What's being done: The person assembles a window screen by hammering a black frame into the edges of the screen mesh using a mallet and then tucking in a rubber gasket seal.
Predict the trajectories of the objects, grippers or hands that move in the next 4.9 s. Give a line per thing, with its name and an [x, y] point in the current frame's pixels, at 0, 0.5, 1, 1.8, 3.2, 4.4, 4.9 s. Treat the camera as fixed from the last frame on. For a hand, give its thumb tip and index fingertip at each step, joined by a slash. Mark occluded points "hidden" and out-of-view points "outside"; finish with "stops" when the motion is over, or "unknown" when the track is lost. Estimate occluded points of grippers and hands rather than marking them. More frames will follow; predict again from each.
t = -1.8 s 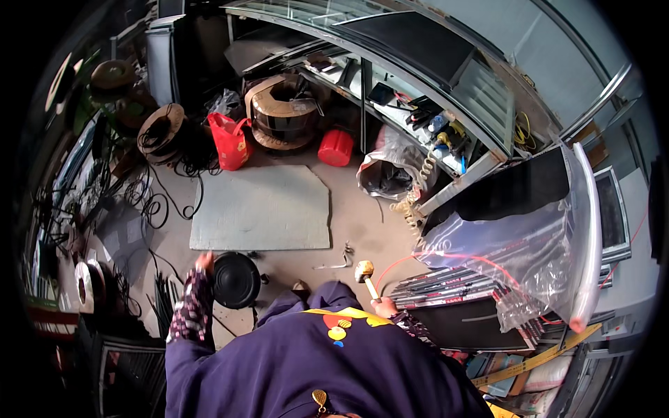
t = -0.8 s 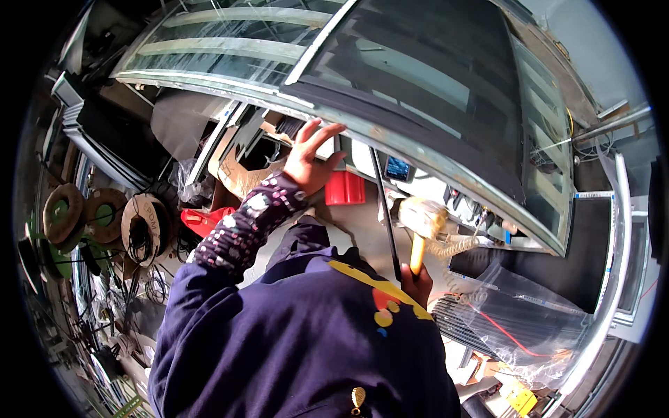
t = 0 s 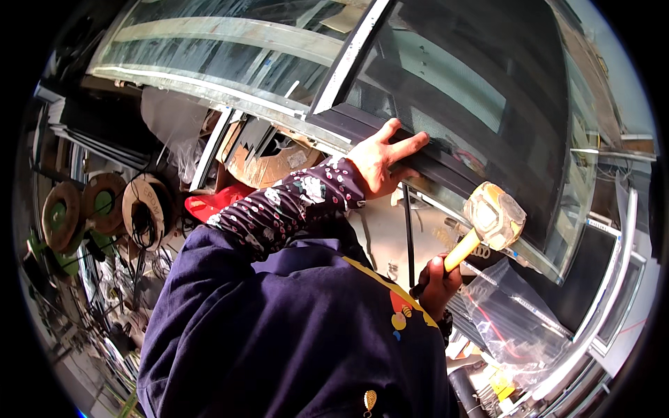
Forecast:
yellow mallet: [474, 237] [518, 242] [494, 193] [438, 169] [495, 242] [495, 226] [490, 228]
black-framed mesh window screen: [462, 84] [461, 104] [461, 104] [470, 100] [449, 124] stops
left hand: [407, 168]/[416, 158] [404, 170]/[425, 141] [418, 180]/[434, 142] [413, 182]/[428, 155] [408, 173]/[427, 141] [409, 172]/[426, 139] [437, 188]/[463, 163]
right hand: [435, 255]/[435, 257] [479, 271]/[484, 263] [457, 237]/[462, 225] [404, 225]/[413, 209] [466, 258]/[468, 259] [466, 257]/[465, 261] [461, 254]/[465, 258]

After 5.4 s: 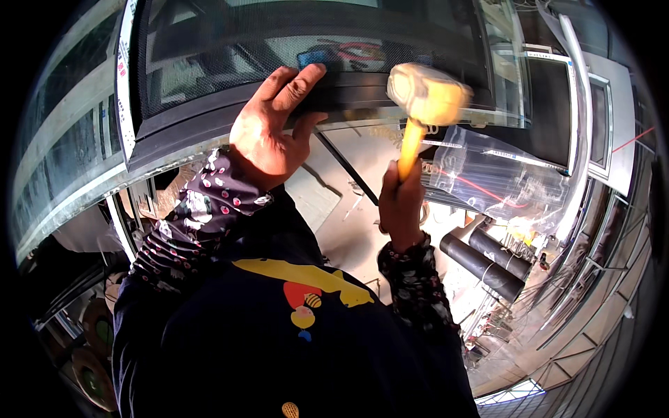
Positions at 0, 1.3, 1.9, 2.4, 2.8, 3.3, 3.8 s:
yellow mallet: [417, 125] [428, 107] [443, 104] [395, 127] [422, 129] [366, 116] [341, 114]
left hand: [314, 112]/[328, 67] [237, 130]/[233, 79] [238, 133]/[231, 81] [243, 126]/[242, 81] [243, 126]/[238, 81] [258, 127]/[246, 79] [171, 146]/[161, 129]
right hand: [389, 163]/[401, 162] [406, 165]/[413, 163] [409, 171]/[413, 169] [368, 169]/[374, 172] [360, 166]/[371, 169] [343, 177]/[349, 165] [328, 174]/[340, 172]

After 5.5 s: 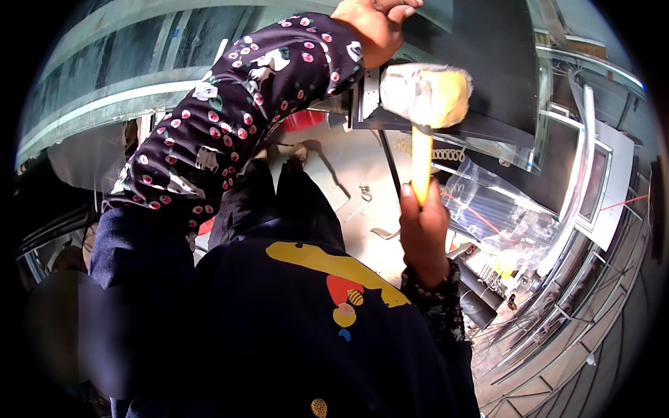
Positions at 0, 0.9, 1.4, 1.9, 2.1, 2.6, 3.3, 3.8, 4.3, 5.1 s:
yellow mallet: [422, 134] [442, 201] [486, 199] [492, 196] [515, 178] [554, 121] [540, 115] stops
black-framed mesh window screen: [470, 47] [440, 31] outside outside outside outside outside stops
long black retaining strip: hidden hidden hidden hidden hidden hidden [366, 139] [364, 115] [371, 148] [463, 184]
white protective film strip: [372, 84] outside outside [379, 20] [393, 87] [441, 103] [509, 125] stops
left hand: [386, 2]/outside [393, 29]/[379, 41] [417, 103]/[447, 59] [359, 55]/[383, 11] [372, 98]/[384, 61] [449, 119]/[454, 96] [360, 203]/[372, 196] [337, 227]/[344, 220] [365, 233]/[371, 232] [420, 184]/[401, 177]
right hand: [410, 187]/[417, 187] [394, 217]/[396, 219] [433, 200]/[451, 190] [461, 187]/[462, 190] [486, 173]/[486, 173] [530, 125]/[530, 126] [366, 163]/[378, 141] [374, 145]/[374, 139] [420, 226]/[419, 230] [497, 183]/[504, 176]

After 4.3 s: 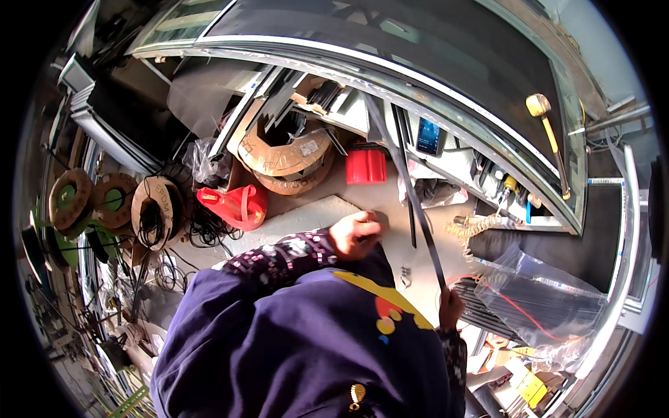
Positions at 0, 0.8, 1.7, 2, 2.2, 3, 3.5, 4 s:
yellow mallet: [548, 127] [548, 127] [505, 111] [518, 109] stops
long black retaining strip: [411, 193] [458, 150] [414, 94] [418, 92] [414, 82] [387, 80] [307, 57] [240, 87]
white protective film strip: [402, 71] [402, 71] [402, 71] [402, 71] [402, 71] [421, 123] [471, 85] [348, 86]
left hand: [377, 238]/[382, 233] [413, 139]/[395, 129] [373, 58]/[351, 52] [394, 66]/[373, 60] [390, 57]/[368, 52] [348, 71]/[328, 80] [258, 91]/[242, 117] [198, 138]/[200, 154]
right hand: [445, 286]/[445, 294] [507, 175]/[517, 175] [538, 139]/[542, 129] [534, 129]/[541, 121] [533, 153]/[545, 144] [556, 176]/[557, 175] [614, 117]/[608, 109] [427, 37]/[419, 36]

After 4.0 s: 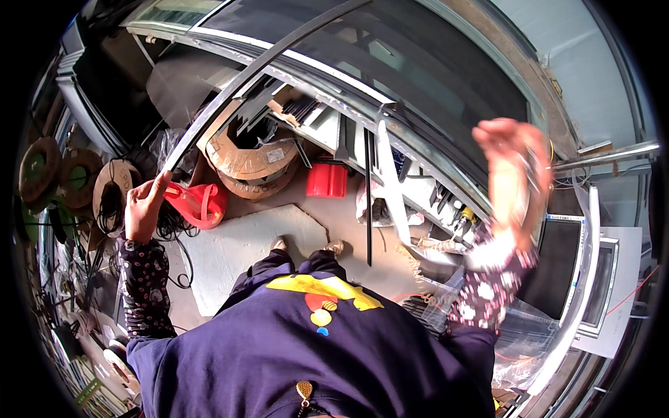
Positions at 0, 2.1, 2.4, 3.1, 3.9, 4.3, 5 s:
long black retaining strip: [219, 101] [185, 72] [358, 126] [468, 168] [521, 247] [521, 244] [520, 240]
white protective film strip: [385, 157] [514, 369] [465, 351] [404, 284] hidden hidden hidden
left hand: [162, 179]/[165, 197] [148, 138]/[147, 163] [283, 150]/[260, 140] [466, 179]/[432, 180] [491, 228]/[472, 224] [491, 226]/[475, 224] [491, 219]/[471, 218]
right hand: [513, 138]/[501, 126] [572, 384]/[573, 380] [494, 382]/[497, 378] [424, 338]/[422, 338] [538, 255]/[556, 250] stops

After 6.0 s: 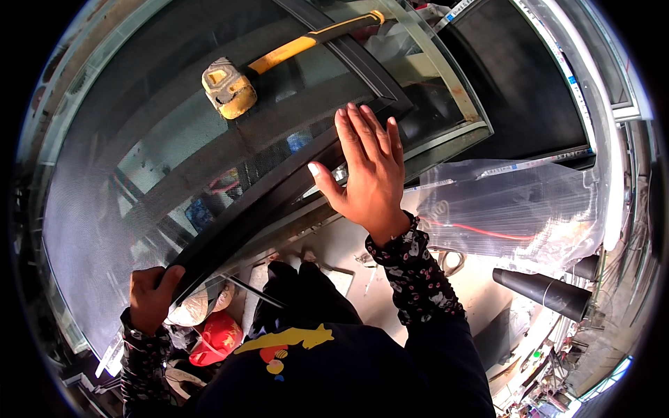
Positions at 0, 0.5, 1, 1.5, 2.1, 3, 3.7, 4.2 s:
yellow mallet: [272, 61] [272, 61] [272, 61] [272, 61] [272, 61] [454, 112] [450, 122] [440, 176]
black-framed mesh window screen: [183, 136] [183, 136] [183, 136] [171, 163] [177, 182] stops
long black retaining strip: [230, 217] [233, 221] [231, 220] [225, 229] [211, 253] [222, 242] [217, 258] [217, 263]
left hand: [178, 265]/[171, 286] [187, 260]/[179, 275] [191, 260]/[182, 276] [196, 267]/[177, 264] [336, 173]/[333, 131] [337, 173]/[340, 136] [323, 197]/[324, 161] [309, 228]/[313, 194]
right hand: [316, 164]/[343, 112] [329, 151]/[350, 110] [352, 117]/[418, 81] [356, 110]/[411, 78] [369, 106]/[410, 78] [440, 156]/[440, 160] [430, 169]/[441, 171] [410, 211]/[423, 203]

